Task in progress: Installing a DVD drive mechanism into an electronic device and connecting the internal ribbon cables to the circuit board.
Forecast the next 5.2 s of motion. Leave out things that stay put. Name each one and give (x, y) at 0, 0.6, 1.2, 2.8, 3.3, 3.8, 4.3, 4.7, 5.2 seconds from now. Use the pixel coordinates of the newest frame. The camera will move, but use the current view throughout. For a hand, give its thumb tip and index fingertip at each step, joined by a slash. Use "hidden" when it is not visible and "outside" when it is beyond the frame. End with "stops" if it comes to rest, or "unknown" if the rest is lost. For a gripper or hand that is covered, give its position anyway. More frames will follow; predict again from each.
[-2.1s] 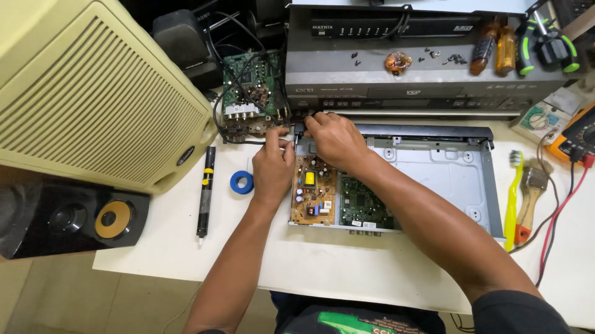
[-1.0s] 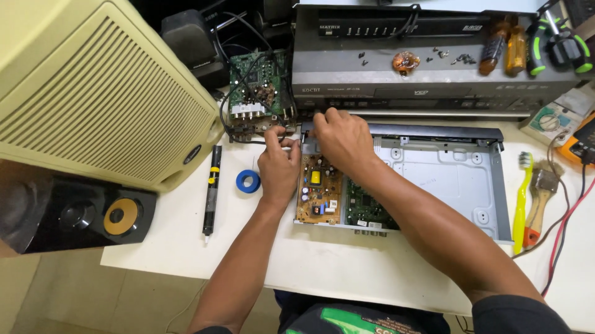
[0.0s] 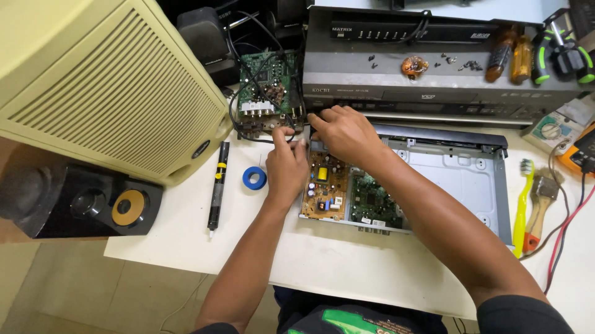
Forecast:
open metal DVD player chassis with circuit boards: (405, 186) (393, 192) (396, 198) (409, 204) (406, 203) (420, 201) (423, 201) (458, 231) (458, 231)
long black front panel with green circuit strip: (411, 134) (432, 139) (484, 140) (413, 127) (448, 134) stops
black DVD drive mechanism with ribbon cables: hidden outside outside outside outside outside outside (529, 9) (457, 170)
left hand: (301, 142)/(292, 133) (310, 158)/(290, 134) (315, 153)/(303, 132) (324, 164)/(318, 149) (306, 160)/(306, 143) (310, 158)/(304, 142) (313, 157)/(305, 145) (309, 146)/(301, 146) (430, 162)/(421, 128)
right hand: (311, 133)/(311, 117) (302, 142)/(305, 138) (312, 141)/(316, 143) (439, 131)/(439, 120) (484, 198)/(488, 188) outside outside outside (521, 101)/(504, 107)

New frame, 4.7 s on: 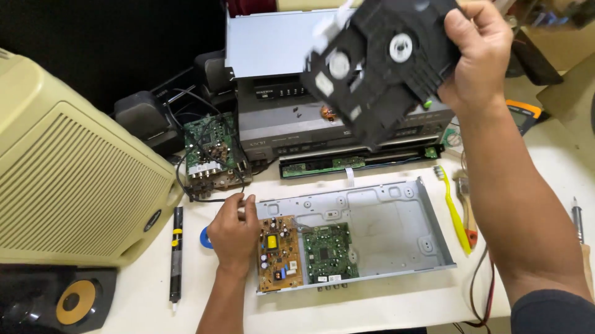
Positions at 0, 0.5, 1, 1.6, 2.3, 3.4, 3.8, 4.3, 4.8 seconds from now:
black DVD drive mechanism with ribbon cables: (386, 65) (378, 192) (370, 187) (459, 208) (417, 212) (389, 221) stops
left hand: (253, 196)/(246, 198) (350, 192)/(339, 164) (343, 186)/(329, 169) (309, 213)/(301, 187) (350, 190)/(350, 175) (364, 232)/(345, 183) (362, 235)/(346, 191) (363, 227)/(347, 184) (341, 213)/(341, 184)
right hand: (449, 12)/(453, 14) (410, 127)/(402, 134) (400, 192)/(406, 154) (491, 206)/(486, 177) (452, 215)/(449, 192) (410, 228)/(412, 207) (419, 241)/(413, 216) (425, 247)/(420, 218) (411, 236)/(403, 203)

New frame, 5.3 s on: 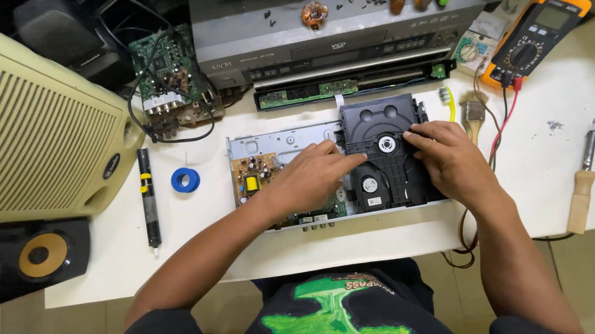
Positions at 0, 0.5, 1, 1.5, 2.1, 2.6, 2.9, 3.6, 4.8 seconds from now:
left hand: (340, 184)/(364, 156) (342, 185)/(365, 157) (338, 179)/(356, 150) (337, 178)/(353, 146) (331, 178)/(354, 147) (327, 174)/(345, 151) (323, 179)/(334, 153) (323, 153)/(331, 129) (367, 201)/(364, 138)
right hand: (422, 150)/(405, 135) (425, 149)/(406, 133) (430, 149)/(409, 130) (428, 146)/(410, 129) (419, 152)/(405, 135) (410, 150)/(400, 133) (407, 152)/(398, 131) (400, 154)/(393, 127) (428, 195)/(429, 169)

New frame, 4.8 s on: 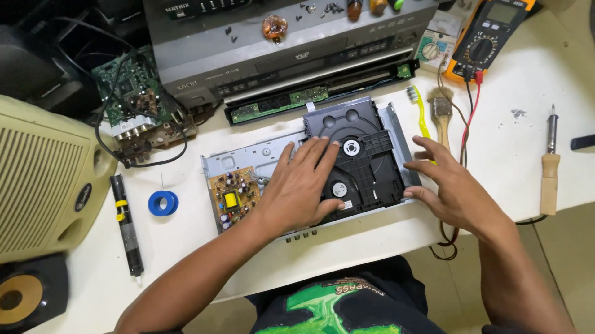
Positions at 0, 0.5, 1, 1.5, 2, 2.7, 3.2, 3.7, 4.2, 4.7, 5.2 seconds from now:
open metal DVD player chassis with circuit boards: (288, 156) (288, 153) (311, 177) (309, 180) (305, 187) stops
black DVD drive mechanism with ribbon cables: (353, 158) (355, 159) (336, 147) stops
left hand: (346, 206)/(337, 145) (347, 206)/(336, 147) (316, 245)/(310, 195) (271, 193)/(290, 169) (284, 169)/(293, 171) (282, 169)/(295, 165) (282, 169)/(294, 165) (282, 169)/(293, 168) (282, 170)/(292, 168) (283, 170)/(293, 169) (296, 182)/(300, 165)
right hand: (405, 195)/(404, 169) (402, 199)/(401, 183) (388, 215)/(402, 181) (388, 214)/(403, 179) (332, 190)/(330, 180) (321, 184)/(315, 184) (322, 192)/(313, 184) (320, 185)/(310, 179) (319, 174)/(312, 183) (328, 169)/(320, 179) (315, 180)/(313, 186)

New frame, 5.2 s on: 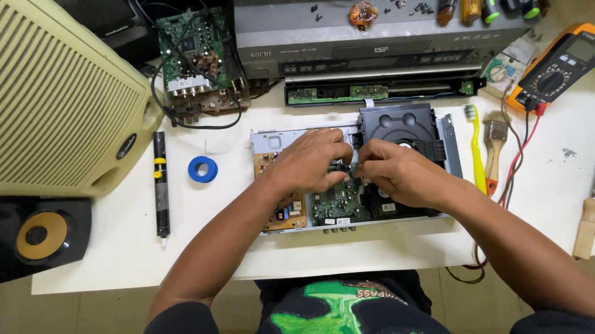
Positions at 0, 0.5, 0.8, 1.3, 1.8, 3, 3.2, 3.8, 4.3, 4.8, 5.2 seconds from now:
right hand: (365, 175)/(362, 180) (361, 177)/(359, 176) (359, 178)/(355, 175) (366, 175)/(365, 176) (365, 173)/(367, 178) (366, 185)/(362, 185) stops

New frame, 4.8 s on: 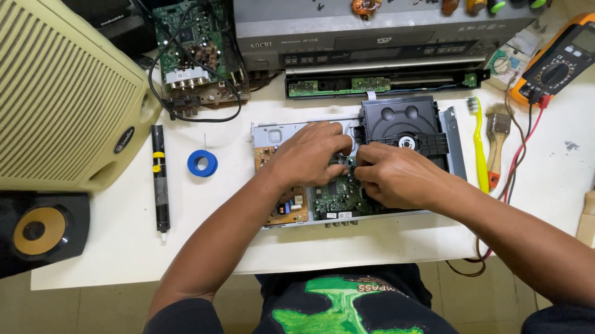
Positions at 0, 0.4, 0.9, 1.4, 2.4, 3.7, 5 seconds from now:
left hand: (345, 167)/(348, 152) (346, 168)/(350, 151) (346, 168)/(349, 151) (346, 168)/(347, 154) (349, 164)/(354, 148) (357, 164)/(372, 149) (358, 161)/(375, 150)

